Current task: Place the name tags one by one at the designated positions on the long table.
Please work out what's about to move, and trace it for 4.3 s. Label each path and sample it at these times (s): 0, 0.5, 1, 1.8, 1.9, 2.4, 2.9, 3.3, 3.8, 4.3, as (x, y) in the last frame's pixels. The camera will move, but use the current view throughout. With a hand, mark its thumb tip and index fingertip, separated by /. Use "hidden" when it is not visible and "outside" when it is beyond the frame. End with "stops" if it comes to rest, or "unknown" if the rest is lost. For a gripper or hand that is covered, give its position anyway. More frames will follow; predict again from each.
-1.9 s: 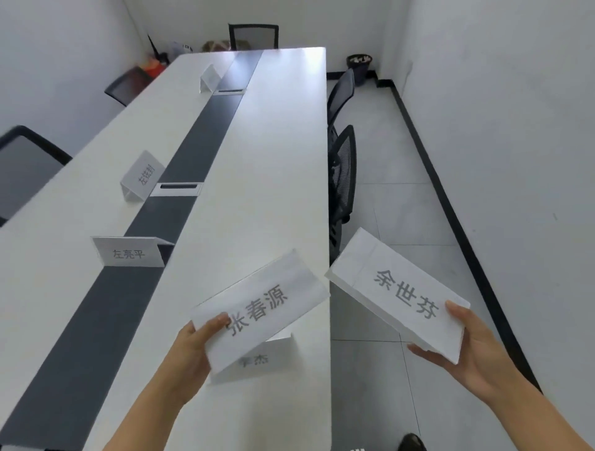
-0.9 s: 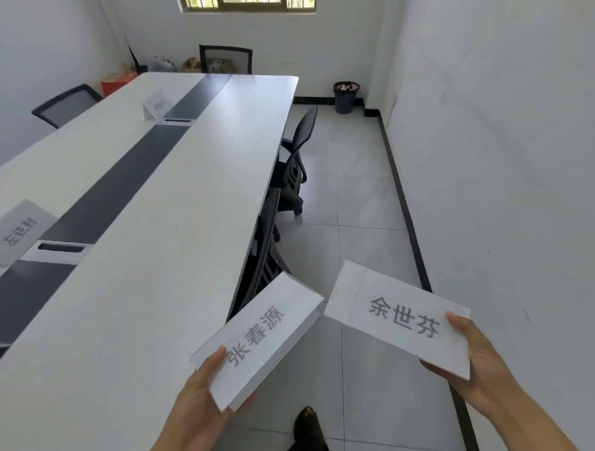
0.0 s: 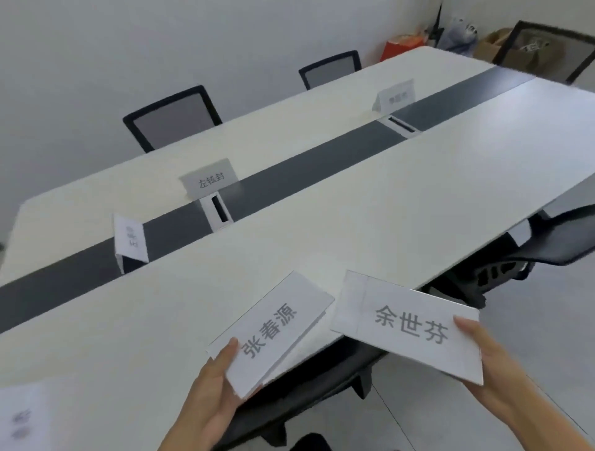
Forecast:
white name tag 余世芬: (409, 325) (351, 256) (315, 239) (321, 240) (316, 236) (342, 238) (461, 275) outside outside outside
white name tag 张春源: (271, 332) (248, 281) (249, 262) (241, 238) (240, 238) (231, 230) stops
left hand: (240, 340)/(254, 340) (218, 275)/(220, 274) (222, 255)/(220, 247) (223, 223)/(227, 214) (222, 222)/(227, 214) (245, 208)/(246, 203) (398, 230)/(405, 232) (575, 249)/(567, 254) outside outside
right hand: (455, 318)/(434, 317) (375, 240)/(364, 247) (334, 220)/(325, 228) (331, 222)/(329, 233) (321, 217)/(326, 234) (360, 218)/(352, 229) (509, 260)/(485, 265) outside outside outside

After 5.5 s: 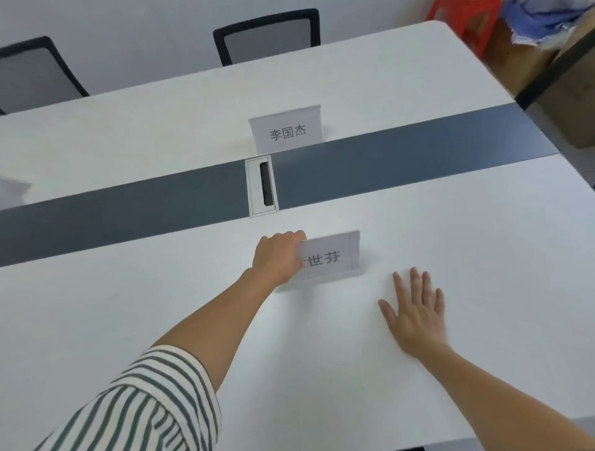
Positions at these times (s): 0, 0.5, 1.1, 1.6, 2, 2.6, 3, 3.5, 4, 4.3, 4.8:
white name tag 余世芬: (316, 260) (315, 215) (317, 219) (301, 224) stops
left hand: (301, 257)/(301, 243) (301, 215)/(300, 200) (305, 220)/(303, 194) (295, 353)/(293, 342) outside unknown
right hand: (384, 300)/(400, 272) (386, 298)/(401, 279) (386, 300)/(401, 277) (390, 317)/(400, 292) outside outside unknown

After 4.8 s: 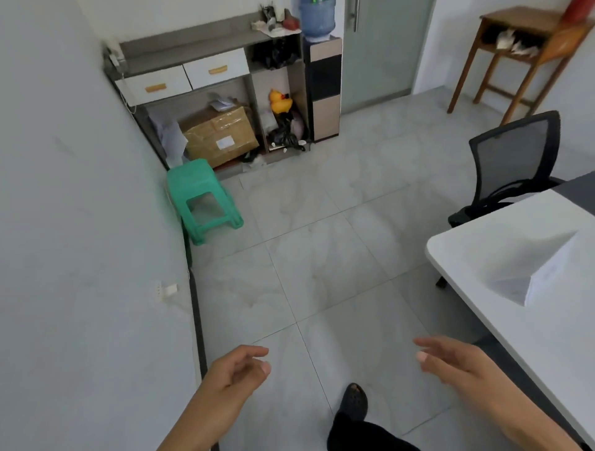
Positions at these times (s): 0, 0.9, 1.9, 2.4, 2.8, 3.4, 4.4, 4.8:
white name tag 李杰: (547, 271) (547, 271) (532, 265) (491, 212) (426, 198) (393, 338) hidden hidden
left hand: (269, 368)/(276, 356) (342, 130)/(346, 129) (440, 147)/(448, 148) (464, 137)/(471, 140) (481, 151)/(494, 173) (445, 330)/(454, 338) unknown
right hand: (417, 361)/(410, 348) (407, 173)/(411, 175) (512, 257)/(531, 280) (483, 207)/(492, 216) (415, 193)/(430, 206) (376, 343)/(380, 447) unknown

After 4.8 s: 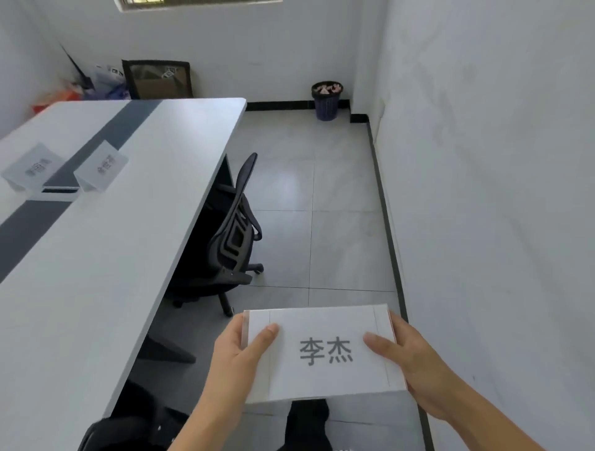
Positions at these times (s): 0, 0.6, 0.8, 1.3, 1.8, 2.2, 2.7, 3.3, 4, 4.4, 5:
white name tag 李杰: (324, 352) (367, 124) (371, 91) (346, 49) (332, 15) (317, 7) (273, 10) (220, 9) (154, 18) (124, 27) (108, 75)
left hand: (276, 325)/(275, 323) (307, 141)/(308, 144) (319, 117)/(320, 119) (305, 88)/(305, 91) (301, 31)/(301, 35) (291, 29)/(290, 30) (258, 13)/(254, 28) (210, 17)/(208, 25) (160, 27)/(159, 28) (142, 38)/(140, 40) (140, 71)/(144, 77)
right hand: (363, 337)/(356, 318) (388, 126)/(392, 130) (387, 91)/(390, 100) (358, 45)/(360, 55) (342, 9)/(344, 27) (324, 3)/(326, 13) (279, 7)/(277, 9) (223, 7)/(220, 7) (151, 14)/(148, 15) (120, 23)/(115, 26) (99, 73)/(94, 78)

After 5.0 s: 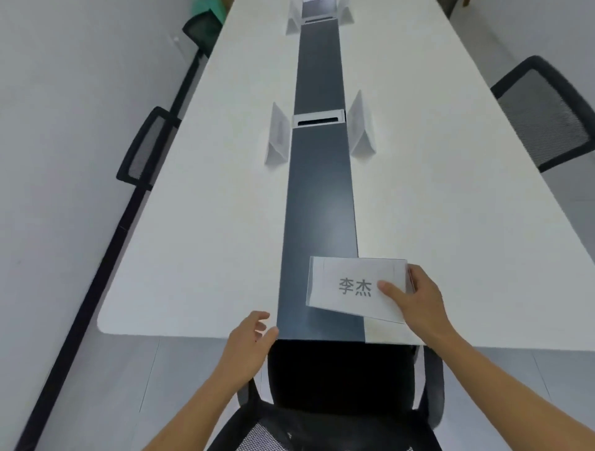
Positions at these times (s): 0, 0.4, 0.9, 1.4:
white name tag 李杰: (357, 287) (320, 238) (320, 191) (311, 180)
left hand: (276, 325)/(271, 314) (279, 276)/(267, 266) stops
right hand: (380, 281)/(392, 270) (338, 235)/(348, 223) (337, 187)/(343, 173) (309, 187)/(313, 159)

